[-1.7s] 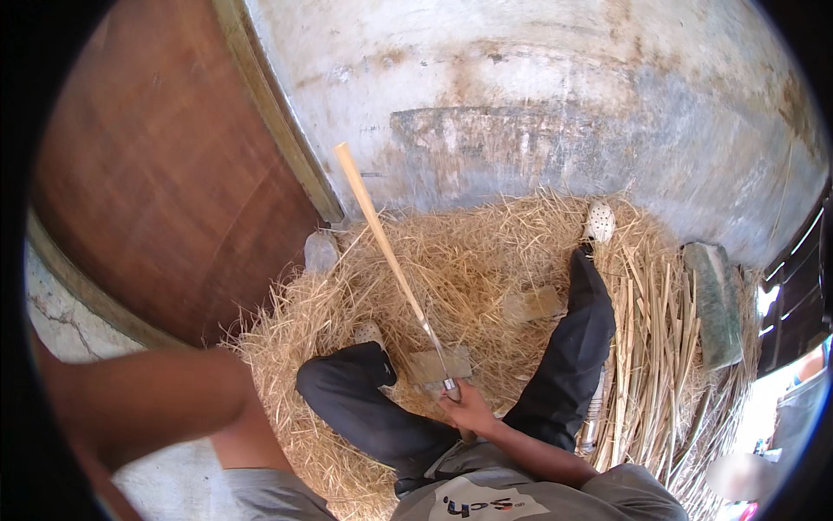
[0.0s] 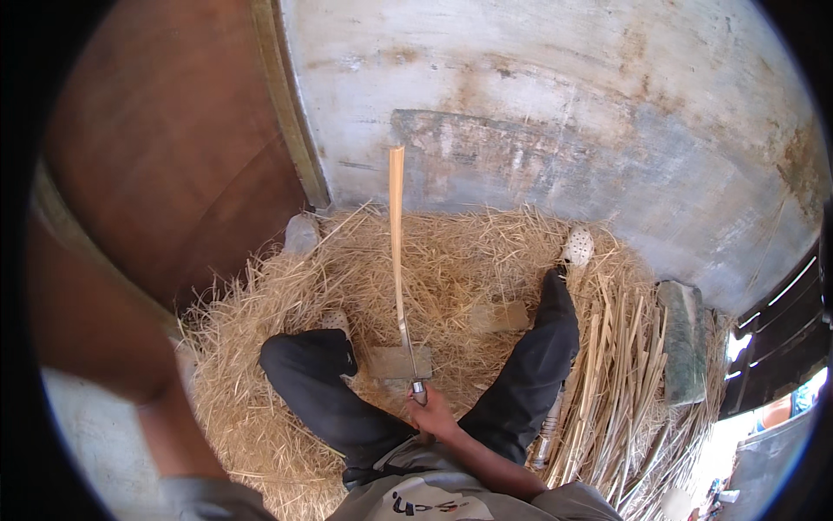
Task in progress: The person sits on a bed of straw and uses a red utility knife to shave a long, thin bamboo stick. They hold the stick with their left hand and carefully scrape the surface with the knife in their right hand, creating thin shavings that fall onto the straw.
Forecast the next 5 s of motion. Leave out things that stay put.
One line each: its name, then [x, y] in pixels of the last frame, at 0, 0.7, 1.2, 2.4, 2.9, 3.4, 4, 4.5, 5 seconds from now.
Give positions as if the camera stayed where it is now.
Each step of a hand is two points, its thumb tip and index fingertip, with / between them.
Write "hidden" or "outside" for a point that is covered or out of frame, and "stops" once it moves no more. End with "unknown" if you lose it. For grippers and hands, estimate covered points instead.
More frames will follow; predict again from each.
long thin bamboo stick: [397, 260] [346, 249] [338, 240] [319, 235] [306, 239] [295, 240] [307, 256] [311, 267] [307, 254]
long-bladed knife: [413, 362] [392, 333] [404, 361] [409, 370] [417, 377] [357, 333] [386, 352] [331, 337] [356, 349]
right hand: [407, 401]/[410, 396] [390, 386]/[393, 383] [413, 391]/[413, 390] [419, 394]/[419, 391] [426, 401]/[426, 394] [365, 374]/[368, 362] [397, 401]/[399, 388] [349, 401]/[355, 385] [364, 391]/[369, 378]

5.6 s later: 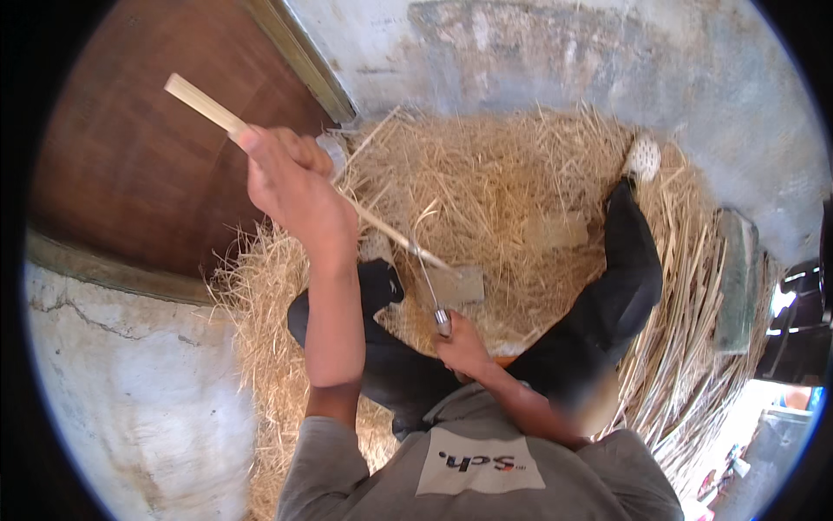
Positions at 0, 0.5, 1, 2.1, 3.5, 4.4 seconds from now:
long thin bamboo stick: [333, 190] [336, 187] [324, 191] [316, 200] [333, 178] [338, 181]
long-bladed knife: [431, 287] [439, 289] [448, 295] [392, 276] [387, 267] [397, 277]
left hand: [232, 137]/[288, 165] [243, 124]/[287, 159] [219, 119]/[262, 141] [201, 149]/[248, 162] [220, 125]/[268, 142] [229, 122]/[280, 149]
right hand: [439, 334]/[442, 317] [448, 329]/[449, 316] [460, 320]/[461, 314] [406, 333]/[411, 321] [405, 332]/[410, 317] [417, 339]/[421, 322]

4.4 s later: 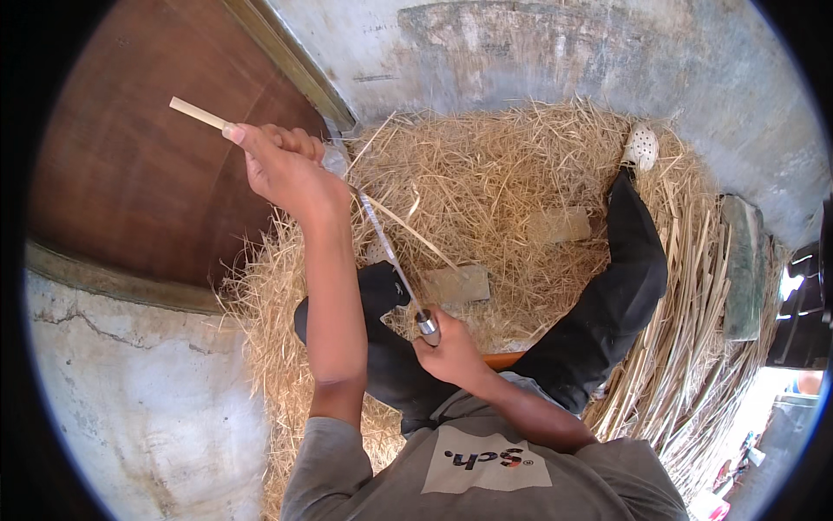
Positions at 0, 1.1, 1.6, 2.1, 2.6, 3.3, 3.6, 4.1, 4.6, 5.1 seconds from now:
long thin bamboo stick: [336, 180] [340, 172] [340, 165] [336, 174] [345, 169] [333, 170] [326, 176] [322, 182] [321, 195] [332, 194]
long-bladed knife: [401, 274] [442, 270] [456, 289] [421, 269] [424, 265] [438, 268] [455, 287] [467, 294] [405, 273] [405, 278]
left hand: [231, 129]/[280, 152] [235, 119]/[280, 144] [233, 116]/[281, 144] [232, 120]/[279, 149] [241, 111]/[289, 143] [223, 121]/[269, 146] [217, 132]/[259, 148] [215, 129]/[255, 151] [201, 177]/[246, 182] [205, 168]/[256, 177]
right hand: [422, 334]/[425, 317] [444, 317]/[446, 303] [458, 326]/[460, 314] [428, 324]/[431, 314] [429, 313]/[431, 304] [452, 311]/[452, 304] [466, 319]/[465, 312] [471, 315]/[472, 310] [425, 319]/[431, 311] [427, 328]/[428, 313]

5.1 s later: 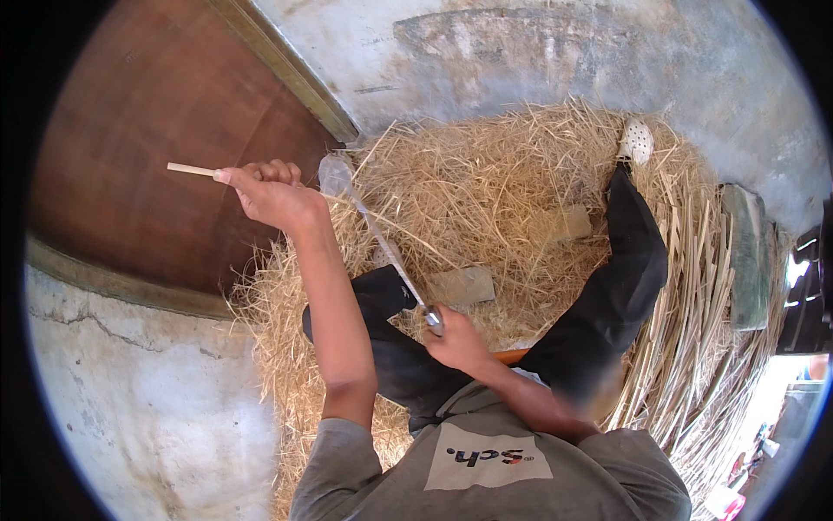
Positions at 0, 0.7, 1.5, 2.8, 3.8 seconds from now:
long-bladed knife: [406, 279] [441, 276] [400, 262] [441, 289] [416, 270]
right hand: [430, 327]/[430, 313] [450, 319]/[450, 309] [425, 308]/[428, 298] [441, 325]/[442, 316] [429, 322]/[432, 314]

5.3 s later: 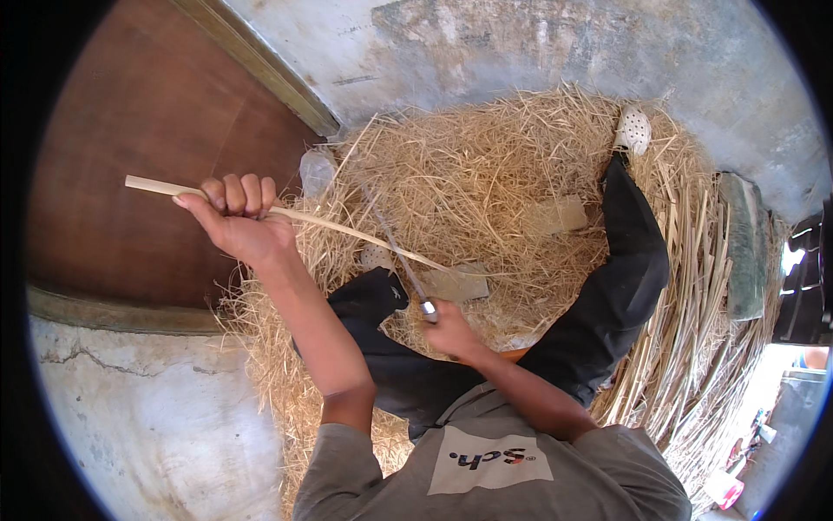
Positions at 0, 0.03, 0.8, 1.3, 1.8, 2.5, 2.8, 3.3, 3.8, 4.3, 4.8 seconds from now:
long thin bamboo stick: [297, 215] [298, 218] [296, 213] [306, 210] [308, 215] [311, 199] [306, 202] [310, 194] [306, 204] [305, 210] [302, 221]
long-bladed knife: [410, 274] [398, 272] [446, 294] [405, 281] [422, 286] [437, 284] [444, 290] [430, 282] [470, 304] [475, 299] [405, 270]
left hand: [173, 200]/[221, 210] [174, 201]/[221, 211] [180, 194]/[227, 209] [235, 192]/[285, 211] [244, 208]/[294, 221] [242, 184]/[290, 196] [234, 187]/[278, 198] [234, 186]/[280, 198] [232, 187]/[276, 200] [227, 200]/[271, 207] [225, 220]/[269, 223]
right hand: [424, 321]/[426, 313] [415, 323]/[417, 315] [440, 320]/[443, 311] [410, 336]/[414, 323] [429, 330]/[431, 324] [449, 316]/[449, 309] [457, 318]/[456, 312] [457, 322]/[457, 315] [479, 326]/[480, 321] [484, 325]/[485, 323] [432, 312]/[434, 306]

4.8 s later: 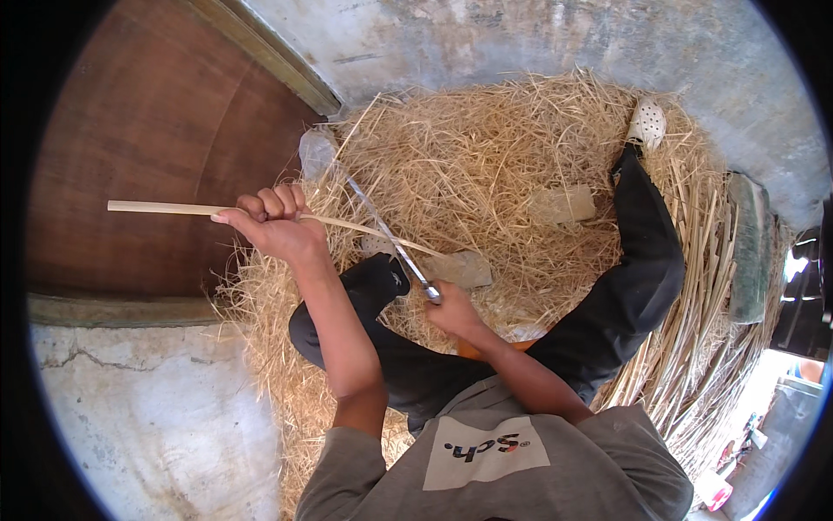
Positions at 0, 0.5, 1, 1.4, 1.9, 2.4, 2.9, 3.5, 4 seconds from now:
long-bladed knife: [407, 259] [394, 263] [449, 285] [405, 265] [440, 282] [422, 270] [398, 269] [401, 268] [438, 272]
right hand: [434, 303]/[436, 297] [415, 306]/[419, 302] [463, 319]/[464, 317] [426, 316]/[427, 312] [446, 318]/[448, 316] [434, 315]/[438, 313] [426, 321]/[425, 316] [428, 310]/[430, 308] [449, 303]/[450, 300]

